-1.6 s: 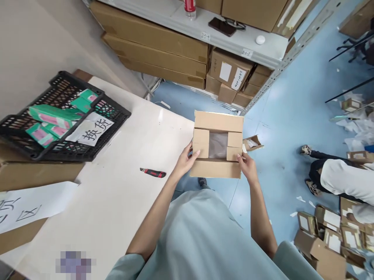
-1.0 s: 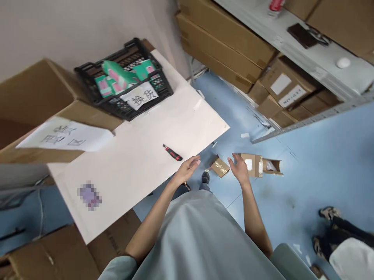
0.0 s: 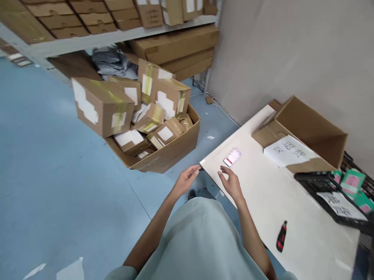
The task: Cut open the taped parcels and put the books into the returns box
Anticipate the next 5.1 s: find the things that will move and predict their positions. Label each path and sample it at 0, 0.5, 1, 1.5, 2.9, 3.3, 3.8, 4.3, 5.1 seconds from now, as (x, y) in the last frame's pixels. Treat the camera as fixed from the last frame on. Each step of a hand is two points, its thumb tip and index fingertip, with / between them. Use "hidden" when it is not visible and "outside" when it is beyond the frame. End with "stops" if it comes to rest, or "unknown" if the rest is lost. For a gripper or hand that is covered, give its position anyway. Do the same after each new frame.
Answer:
taped parcel with white labels: (102, 105) (102, 105) (102, 105) (110, 109) (253, 176) (253, 179) (259, 191) stops
taped parcel with handwriting: (173, 97) (173, 97) (173, 97) (173, 97) (173, 97) (173, 97) (173, 97) (166, 95) (197, 80)
left hand: (201, 170)/(202, 167) (154, 134)/(157, 138) (115, 103)/(117, 108) (90, 94)/(75, 85) (259, 176)/(267, 172) (237, 177)/(241, 177) (171, 119)/(173, 117) (150, 79)/(150, 76) (182, 83)/(172, 68)
right hand: (219, 171)/(219, 167) (180, 131)/(179, 131) (150, 106)/(151, 107) unknown

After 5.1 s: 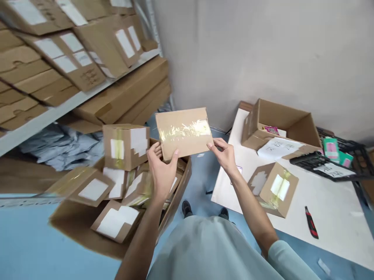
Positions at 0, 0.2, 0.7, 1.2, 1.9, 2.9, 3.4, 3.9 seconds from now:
taped parcel with handwriting: (184, 133) (240, 143) (289, 164) (277, 168) (282, 173) (272, 179) stops
long yellow-taped parcel: (126, 145) (126, 145) (126, 145) (126, 145) (126, 145) (129, 146) (131, 147) (163, 158)
left hand: (177, 151)/(159, 142) (224, 166)/(204, 149) (282, 185)/(269, 178) (272, 186)/(262, 180) (266, 189)/(266, 184) (117, 151)/(104, 145) unknown
right hand: (208, 143)/(205, 141) (257, 155)/(250, 153) (310, 185)/(300, 182) (299, 192)/(292, 189) (291, 194)/(286, 196) (152, 157)/(152, 155) (130, 153)/(135, 149) (177, 154)/(179, 144)

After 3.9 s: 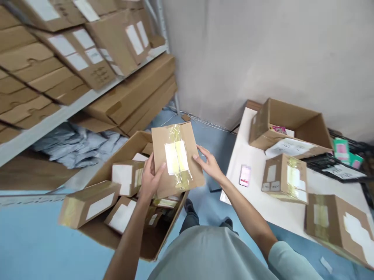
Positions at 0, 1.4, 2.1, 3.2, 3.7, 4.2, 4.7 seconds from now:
taped parcel with white labels: (338, 228) (338, 228) (338, 228) (351, 186) (346, 184) (360, 189) (370, 192)
taped parcel with handwriting: (285, 178) (285, 178) (328, 178) (351, 184) stops
long yellow-taped parcel: (177, 158) (297, 179) (301, 166) (350, 174) (350, 174) (350, 174) (324, 169)
left hand: (165, 163)/(156, 151) (292, 179)/(283, 170) (286, 168)/(281, 160) (347, 199)/(346, 198) (349, 198)/(335, 185) (355, 199)/(352, 193) (287, 170)/(276, 164)
right hand: (194, 155)/(193, 145) (310, 185)/(306, 176) (326, 195)/(325, 188) (352, 190)/(353, 182) (358, 193)/(353, 190) (370, 202)/(366, 197) (333, 201)/(328, 192)

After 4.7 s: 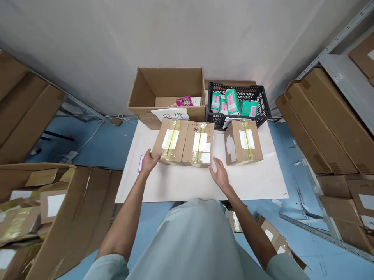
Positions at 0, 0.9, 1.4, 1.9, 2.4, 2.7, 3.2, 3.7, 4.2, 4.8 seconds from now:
long yellow-taped parcel: (170, 141) (185, 147) (179, 157) (154, 170) (149, 180) (152, 179) (156, 177) (158, 176) (145, 173) (153, 173)
left hand: (162, 152)/(154, 148) (185, 165)/(180, 157) (174, 160)/(158, 141) (147, 171)/(152, 158) (147, 195)/(149, 184) (147, 194)/(152, 181) (147, 170)/(148, 162) (149, 193)/(154, 179) (140, 182)/(146, 177) (141, 187)/(145, 182)
right hand: (211, 166)/(213, 157) (200, 167)/(202, 172) (194, 174)/(196, 181) (193, 178)/(196, 180) (180, 191)/(190, 179) (177, 197)/(191, 181) (178, 195)/(192, 178) (181, 195)/(192, 183) (185, 178)/(190, 175) (189, 189)/(190, 186)

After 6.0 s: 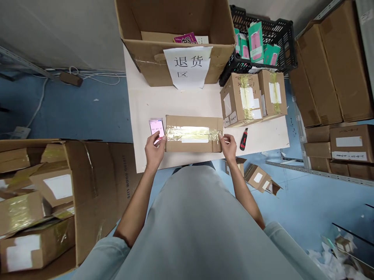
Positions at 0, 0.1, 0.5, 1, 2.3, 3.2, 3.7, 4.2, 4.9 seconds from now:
taped parcel with white labels: (272, 94) (272, 94) (272, 94) (272, 94) (272, 94) (273, 95) (280, 93) stops
taped parcel with handwriting: (241, 99) (241, 99) (241, 99) (241, 99) (241, 99) (243, 100) (249, 97) stops
long yellow-taped parcel: (194, 134) (194, 134) (205, 137) (193, 136) (192, 144) (214, 125) (214, 125) (203, 128) (194, 132)
red and black utility knife: (244, 139) (244, 139) (244, 139) (244, 139) (244, 139) (244, 139) (244, 139) (242, 138) (230, 147)
left hand: (166, 136)/(161, 131) (169, 139)/(163, 132) (207, 160)/(205, 142) (173, 147)/(172, 139) (166, 150)/(161, 147) (250, 112)/(236, 108) (253, 112)/(240, 108) (192, 127)/(182, 124) (169, 140)/(167, 136)
right hand: (221, 135)/(222, 134) (221, 137)/(222, 138) (236, 139)/(233, 140) (221, 138)/(220, 139) (219, 142)/(218, 145) (278, 111)/(277, 110) (277, 115)/(276, 117) (240, 138)/(242, 135) (229, 144)/(228, 141)

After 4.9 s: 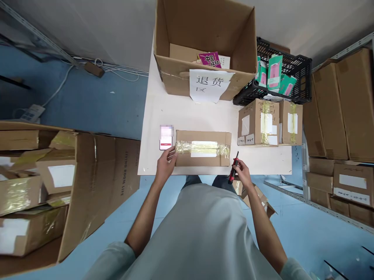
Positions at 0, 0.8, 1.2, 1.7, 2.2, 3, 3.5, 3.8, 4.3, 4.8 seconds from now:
long yellow-taped parcel: (203, 149) (204, 149) (210, 151) (209, 149) (210, 149) (212, 150) (214, 150) stops
red and black utility knife: (234, 168) (232, 153) (202, 153) (198, 150) (198, 150) (240, 152) (247, 152) (241, 151) (247, 151) (249, 153)
left hand: (178, 152)/(176, 147) (181, 152)/(182, 147) (187, 153)/(189, 147) stops
right hand: (233, 165)/(233, 161) (230, 154)/(228, 148) (201, 155)/(198, 151) (203, 151)/(196, 148) (203, 150)/(200, 150) (246, 153)/(239, 150) (255, 155)/(244, 151) (246, 152)/(237, 150) (255, 154)/(246, 154) (247, 153)/(241, 155)

